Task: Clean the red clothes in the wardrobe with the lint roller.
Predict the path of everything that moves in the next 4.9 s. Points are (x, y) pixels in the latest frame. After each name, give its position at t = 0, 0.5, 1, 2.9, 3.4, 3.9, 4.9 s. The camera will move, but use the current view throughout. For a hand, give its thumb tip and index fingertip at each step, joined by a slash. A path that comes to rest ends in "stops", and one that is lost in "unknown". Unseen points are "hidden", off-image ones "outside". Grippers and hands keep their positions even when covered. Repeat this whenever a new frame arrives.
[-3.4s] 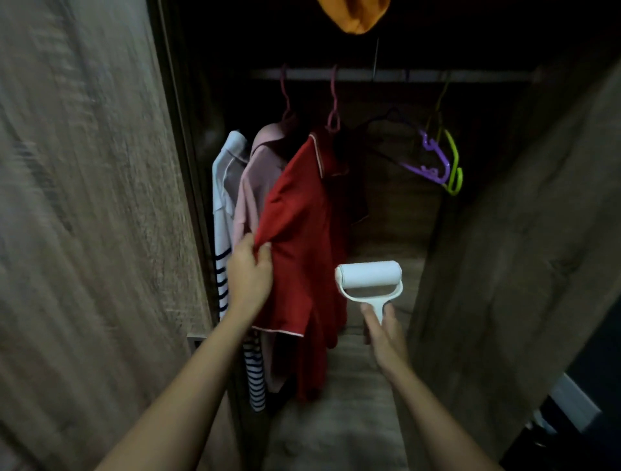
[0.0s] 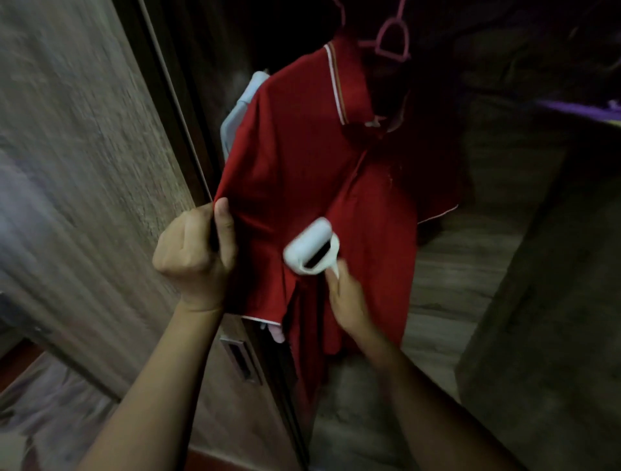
white lint roller: (311, 248) (330, 267) (330, 317) (354, 173) (308, 337) (336, 212) (483, 306)
red polo shirt with white trim: hidden hidden (327, 203) (278, 230) (286, 225) (326, 257) (392, 264)
right hand: (326, 269)/(328, 270) (346, 282)/(344, 287) (340, 331)/(344, 329) (365, 209)/(360, 209) (326, 347)/(319, 344) (350, 251)/(344, 251) (516, 338)/(509, 336)

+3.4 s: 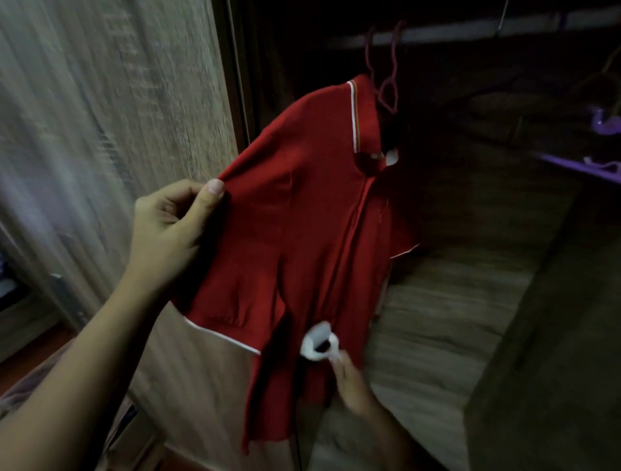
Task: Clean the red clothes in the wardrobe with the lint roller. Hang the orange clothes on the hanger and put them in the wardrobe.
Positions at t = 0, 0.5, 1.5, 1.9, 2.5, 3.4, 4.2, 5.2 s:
white lint roller: (319, 342) (354, 231) (480, 324) outside hidden hidden hidden hidden
red polo shirt with white trim: (310, 238) (344, 269) (443, 308) (406, 113) stops
left hand: (218, 180)/(227, 207) (310, 241)/(304, 259) (452, 378)/(433, 390) outside unknown
right hand: (335, 351)/(328, 352) (363, 265)/(358, 265) (507, 353)/(503, 354) outside unknown

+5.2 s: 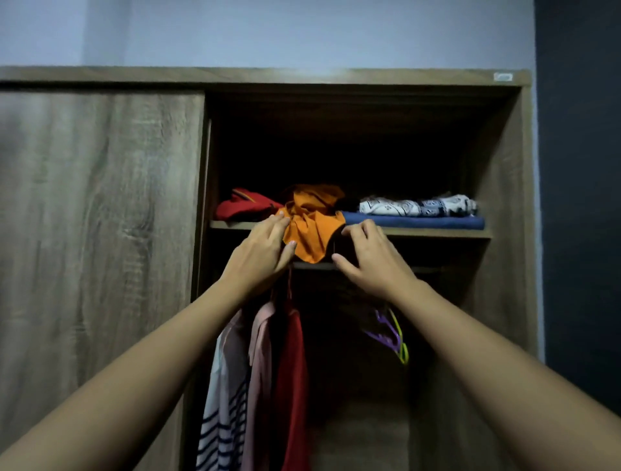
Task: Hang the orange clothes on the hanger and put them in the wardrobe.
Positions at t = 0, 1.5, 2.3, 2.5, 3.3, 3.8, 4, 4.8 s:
orange shirt: (312, 223) (297, 210) (298, 208) (303, 205) (310, 219) (349, 293) (363, 375) outside
left hand: (295, 243)/(284, 221) (274, 213)/(262, 189) (276, 212)/(267, 192) (277, 212)/(266, 192) (274, 209)/(264, 182) (322, 295)/(326, 242) (333, 338)/(338, 328) (365, 399)/(368, 388)
right hand: (334, 254)/(343, 229) (296, 213)/(295, 189) (300, 216)/(301, 197) (306, 196)/(299, 177) (314, 219)/(297, 205) (355, 300)/(340, 276) (364, 380)/(350, 337) (410, 414)/(394, 384)

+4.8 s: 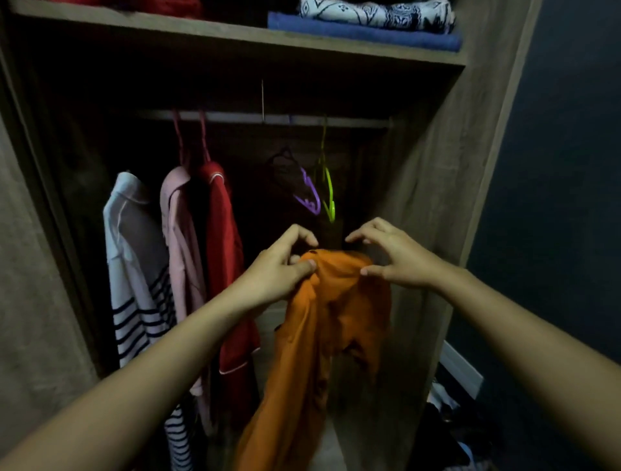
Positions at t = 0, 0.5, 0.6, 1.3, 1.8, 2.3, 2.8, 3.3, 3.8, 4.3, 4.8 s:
orange shirt: (315, 340) (327, 370) (336, 372) (331, 385) (330, 382) (364, 329) (366, 324) (342, 372) (340, 371) (340, 375) (366, 384)
purple plastic hanger: (299, 186) (299, 186) (299, 186) (299, 186) (299, 186) (309, 188) (309, 180) (291, 270) (254, 302) (283, 291) (294, 270)
left hand: (314, 263)/(318, 252) (327, 238)/(335, 236) (330, 233)/(334, 236) (298, 271)/(297, 260) (269, 299)/(298, 279) (309, 168)/(313, 178) (315, 170)/(315, 159) (277, 308)/(273, 323) (208, 332)/(210, 317) (247, 303)/(248, 290) (302, 379)/(295, 363)
right hand: (361, 270)/(345, 245) (328, 262)/(329, 260) (329, 258)/(328, 261) (402, 274)/(391, 272) (391, 276)/(373, 258) (381, 241)/(360, 230) (380, 238)/(363, 222) (365, 277)/(350, 255) (355, 248)/(345, 225) (301, 267)/(316, 264) (322, 235)/(340, 247)

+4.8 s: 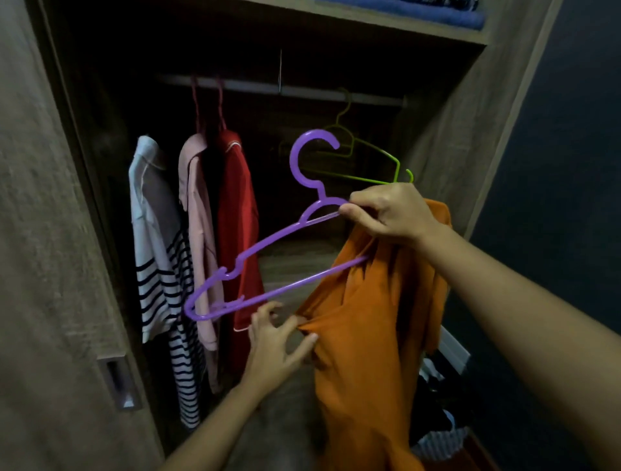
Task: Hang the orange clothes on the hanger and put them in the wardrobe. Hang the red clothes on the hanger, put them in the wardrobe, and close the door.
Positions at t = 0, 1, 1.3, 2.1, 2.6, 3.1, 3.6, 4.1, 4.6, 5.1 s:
red polo shirt with white trim: (240, 248) (240, 248) (240, 248) (242, 257) (251, 240) (249, 248) (237, 250) stops
orange shirt: (374, 340) (303, 347) (300, 341) (329, 289) (317, 220) (307, 229) (311, 213) stops
purple plastic hanger: (315, 233) (322, 239) (319, 231) (324, 166) (307, 116) (301, 122) hidden hidden hidden hidden
left hand: (314, 336)/(306, 323) (269, 255)/(261, 237) (273, 249)/(270, 224) (254, 166)/(226, 149) (256, 171)/(249, 145) (256, 173)/(246, 145) (263, 72)/(254, 68) outside outside outside
right hand: (344, 201)/(357, 216) (387, 234)/(378, 248) (367, 235)/(362, 223) (316, 190)/(324, 167) (310, 130)/(299, 127) (298, 132)/(297, 142) (292, 90)/(295, 99) (275, 13)/outside (276, 16)/outside (248, 52)/outside

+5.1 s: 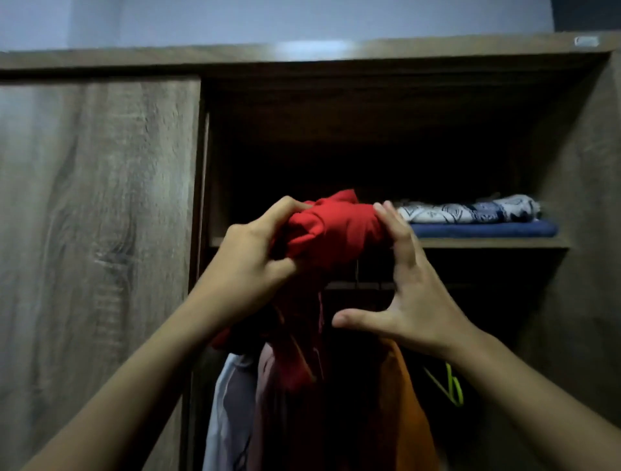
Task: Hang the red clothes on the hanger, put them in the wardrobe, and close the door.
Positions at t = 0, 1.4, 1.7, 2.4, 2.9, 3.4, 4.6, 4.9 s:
red polo shirt with yellow and navy trim: (315, 257) outside outside outside outside outside outside outside
left hand: (311, 272)/(322, 228) outside outside outside outside outside outside outside
right hand: (338, 336)/(376, 208) outside outside outside outside outside outside outside

